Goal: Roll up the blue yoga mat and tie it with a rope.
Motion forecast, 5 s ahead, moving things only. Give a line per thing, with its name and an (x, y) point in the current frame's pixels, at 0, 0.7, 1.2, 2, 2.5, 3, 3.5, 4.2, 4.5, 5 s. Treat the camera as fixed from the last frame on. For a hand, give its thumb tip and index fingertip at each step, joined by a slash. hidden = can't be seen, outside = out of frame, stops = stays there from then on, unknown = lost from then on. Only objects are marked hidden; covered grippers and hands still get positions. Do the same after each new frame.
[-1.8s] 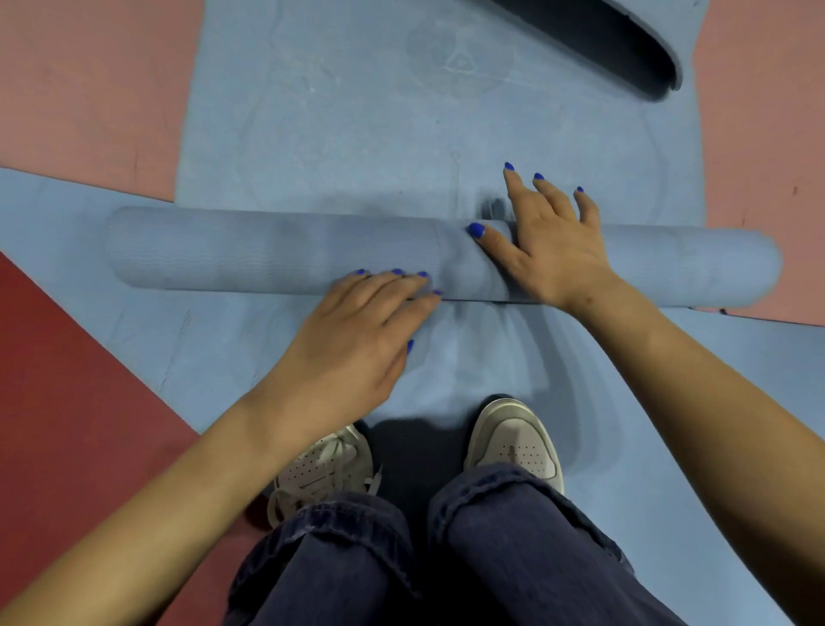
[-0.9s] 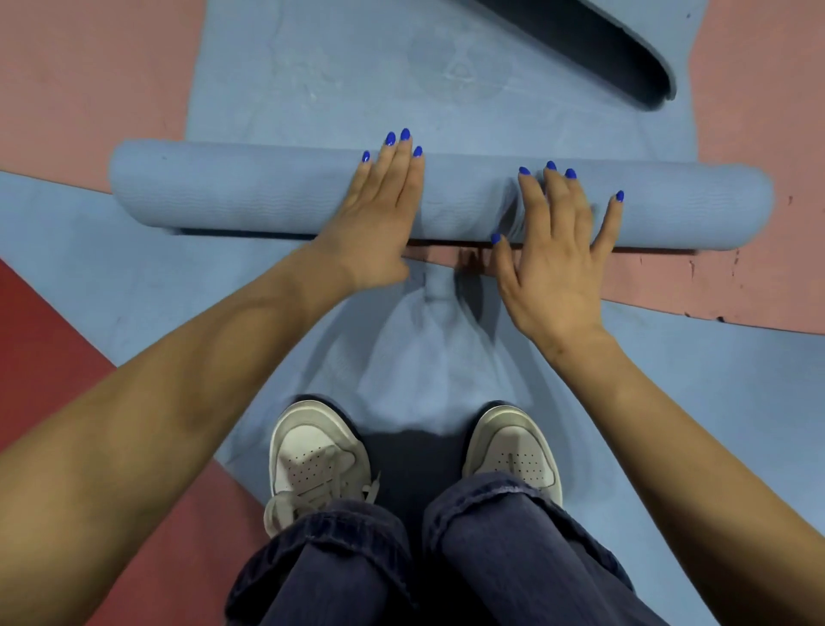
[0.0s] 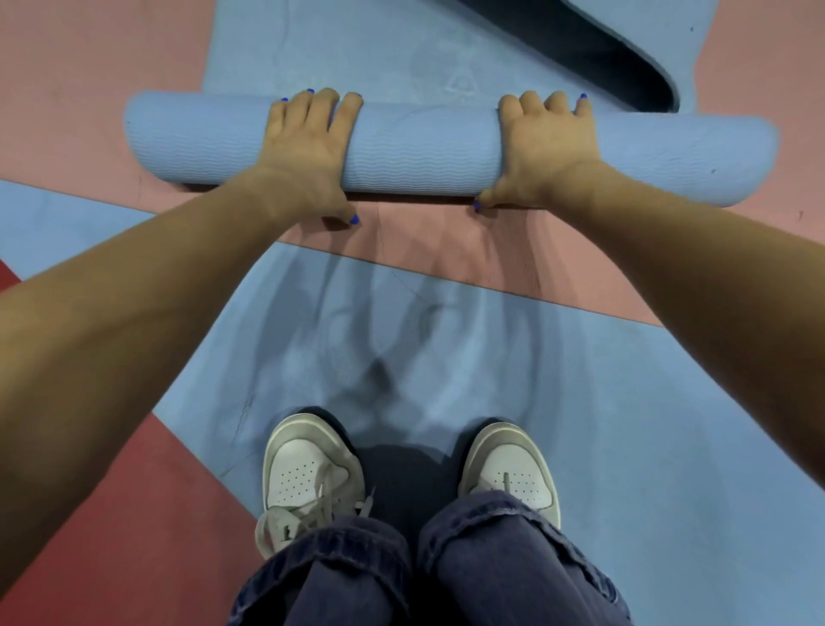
blue yoga mat: (438, 150) (445, 255) (435, 377) (445, 345) (429, 328) (428, 317) (427, 310) (437, 236) (441, 218) (438, 189)
left hand: (355, 220)/(353, 98) (366, 296)/(335, 222) (353, 427)/(344, 330) (387, 324)/(364, 304) (383, 300)/(362, 304) (372, 255)/(346, 284) (368, 244)/(340, 279) (366, 298)/(355, 226) (370, 292)/(349, 196) (379, 245)/(360, 118)
right hand: (477, 206)/(511, 111) (486, 304)/(521, 236) (483, 407)/(490, 340) (621, 221)/(589, 248) outside (457, 223)/(448, 209) (459, 368)/(462, 298) (443, 275)/(441, 172) (448, 233)/(467, 138) (463, 270)/(474, 124)

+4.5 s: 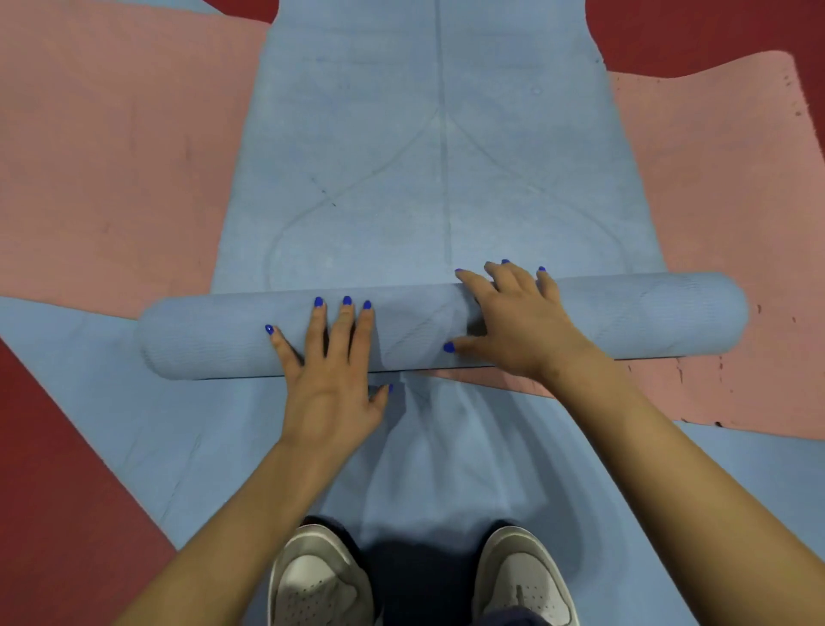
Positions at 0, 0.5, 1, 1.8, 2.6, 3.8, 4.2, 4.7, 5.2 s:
blue yoga mat: (438, 327) (434, 300) (424, 283) (438, 440) (445, 476) (456, 394) (455, 383) (460, 360) (457, 315)
left hand: (375, 394)/(356, 311) (383, 349)/(365, 247) (373, 327)/(369, 253) (358, 515)/(360, 415) (383, 536)/(408, 415) (405, 465)/(392, 392) (399, 472)/(394, 385) (410, 445)/(401, 336) (425, 365)/(397, 270)
right hand: (445, 342)/(456, 261) (460, 369)/(461, 248) (461, 324)/(452, 240) (485, 498)/(476, 404) (481, 535)/(450, 420) (476, 371)/(499, 291) (475, 409)/(493, 342) (500, 438)/(519, 339) (463, 347)/(486, 254)

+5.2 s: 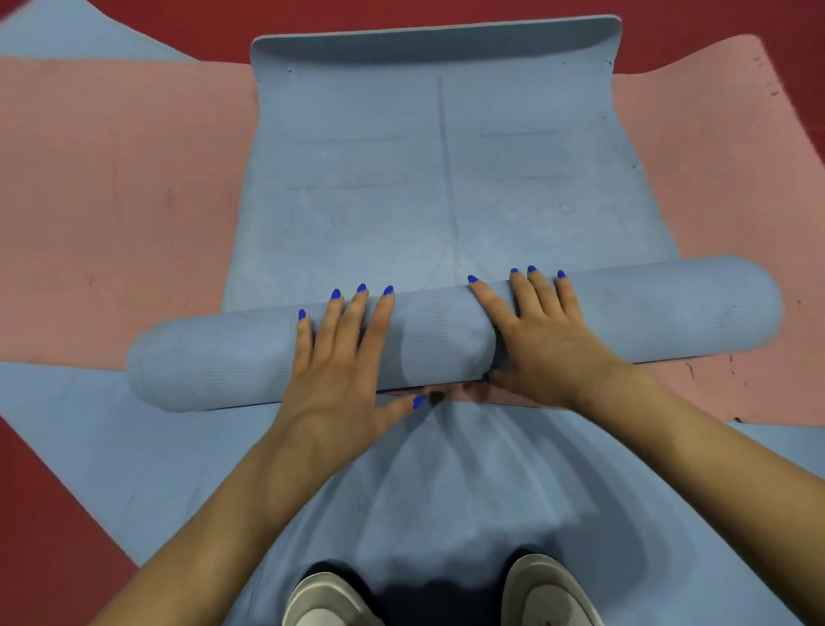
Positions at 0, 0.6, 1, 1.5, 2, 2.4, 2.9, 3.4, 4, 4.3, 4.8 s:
blue yoga mat: (451, 336) (452, 298) (450, 287) (460, 383) (457, 501) (448, 474) (444, 449) (425, 370) (427, 316) (422, 285) (414, 274)
left hand: (423, 392)/(384, 295) (389, 364)/(388, 243) (382, 339)/(388, 237) (383, 434)/(394, 322) (378, 595)/(379, 450) (386, 542)/(383, 389) (392, 491)/(382, 394) (408, 485)/(392, 366) (411, 388)/(379, 266) (421, 353)/(387, 223) (387, 328)/(385, 214)
right hand: (461, 368)/(475, 269) (482, 380)/(465, 246) (478, 333)/(455, 234) (487, 430)/(486, 338) (526, 573)/(496, 439) (496, 523)/(458, 377) (461, 493)/(464, 408) (426, 308)/(441, 301) (465, 353)/(472, 266) (459, 328)/(449, 211) (474, 304)/(435, 210)

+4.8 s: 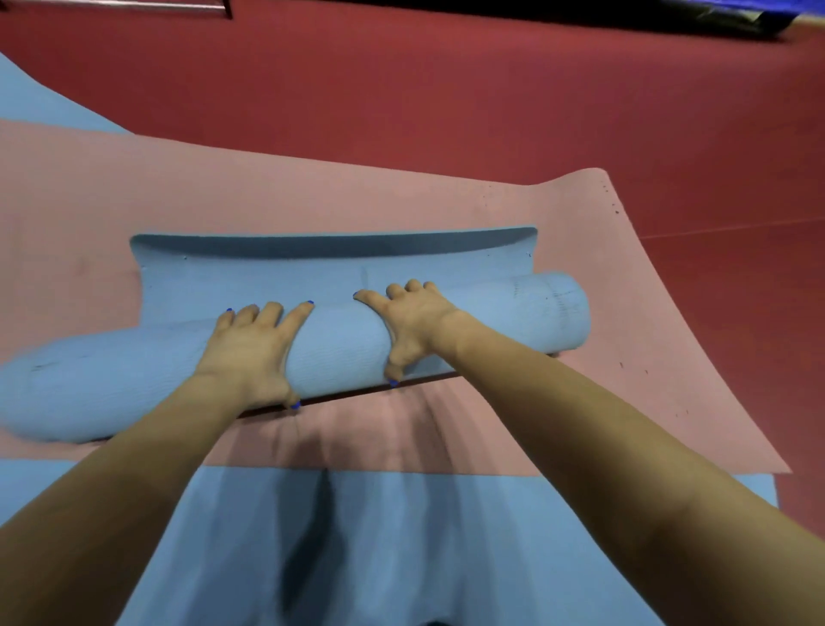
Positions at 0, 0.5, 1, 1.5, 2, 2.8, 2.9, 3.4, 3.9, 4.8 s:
blue yoga mat: (335, 348) (347, 421) (372, 598) (367, 590) (366, 527) (363, 546) (364, 556) (368, 580) (375, 591) (395, 588)
left hand: (307, 401)/(309, 294) (306, 483)/(302, 381) outside/(313, 538) (349, 596)/(315, 505) (328, 439)/(305, 402) (281, 471)/(249, 540) (270, 484)/(237, 552) (288, 506)/(263, 539) (308, 564)/(286, 530) (515, 602)/(474, 446)
right hand: (390, 376)/(357, 291) (400, 464)/(369, 359) outside/(411, 521) outside/(410, 497) (393, 453)/(407, 384) (417, 473)/(443, 471) (422, 490)/(446, 479) (422, 540)/(432, 495) (523, 616)/(511, 608) (533, 570)/(496, 568)

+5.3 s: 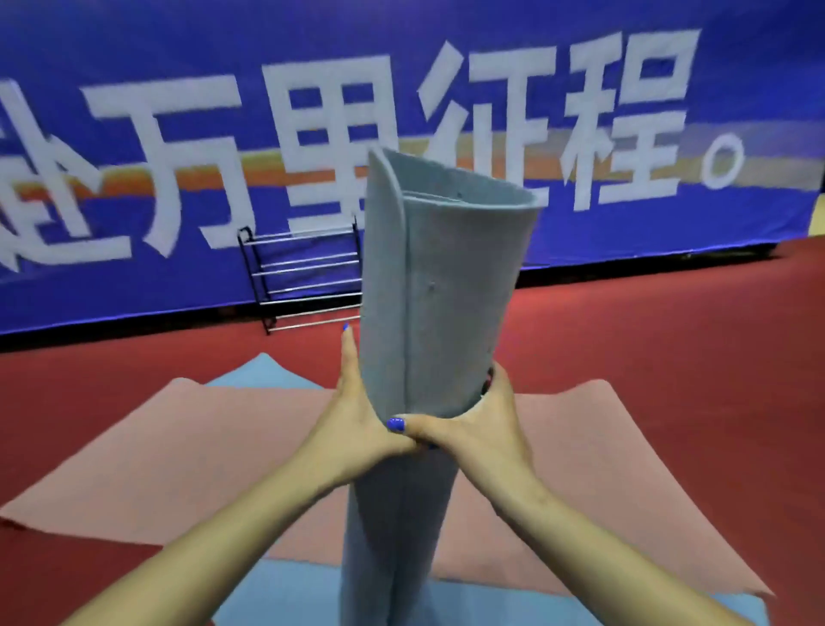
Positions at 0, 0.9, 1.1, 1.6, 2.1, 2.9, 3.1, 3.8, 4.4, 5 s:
blue yoga mat: (419, 394) (398, 461) (395, 455) (407, 443) (429, 417) (446, 463) (446, 456) (450, 461) (443, 459) (454, 482)
left hand: (437, 448)/(357, 318) (437, 484)/(340, 396) (436, 472)/(351, 381) (441, 474)/(369, 386) (453, 491)/(378, 381) (475, 506)/(403, 415) (477, 510)/(410, 414) (478, 512)/(415, 412) (475, 478)/(372, 374) (432, 442)/(380, 385)
right hand: (385, 424)/(456, 354) (397, 418)/(424, 348) (391, 408)/(428, 334) (398, 336)/(418, 308) (385, 323)/(408, 346) (434, 370)/(470, 322) (439, 371)/(483, 317) (442, 369)/(475, 305) (458, 383)/(462, 357) (442, 361)/(473, 325)

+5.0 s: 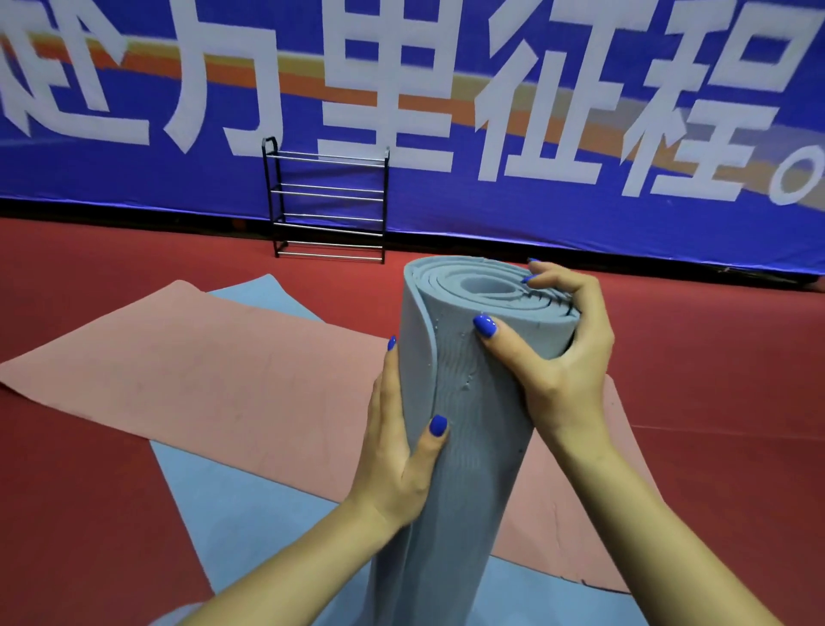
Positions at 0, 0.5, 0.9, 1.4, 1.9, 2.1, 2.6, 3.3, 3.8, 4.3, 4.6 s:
blue yoga mat: (462, 458) (460, 450) (464, 444) (474, 443) (486, 445) (524, 446) (776, 587) (766, 569) (721, 528) (661, 497) (628, 488)
black rope loop: hidden hidden hidden hidden hidden hidden outside outside outside (746, 397) (719, 382)
left hand: (445, 408)/(395, 329) (449, 375)/(400, 321) (446, 374)/(402, 308) (508, 454)/(428, 347) (516, 471)/(432, 350) (554, 477)/(476, 349) outside/(721, 469) outside/(704, 460) (719, 611)/(678, 427) (667, 574)/(609, 410) (644, 555)/(580, 393)
right hand: (480, 317)/(523, 282) (480, 322)/(518, 285) (482, 311)/(517, 264) (516, 296)/(547, 260) (527, 296)/(559, 265) (586, 305)/(654, 261) outside outside outside (747, 309)/(756, 321) (740, 334)/(778, 344)

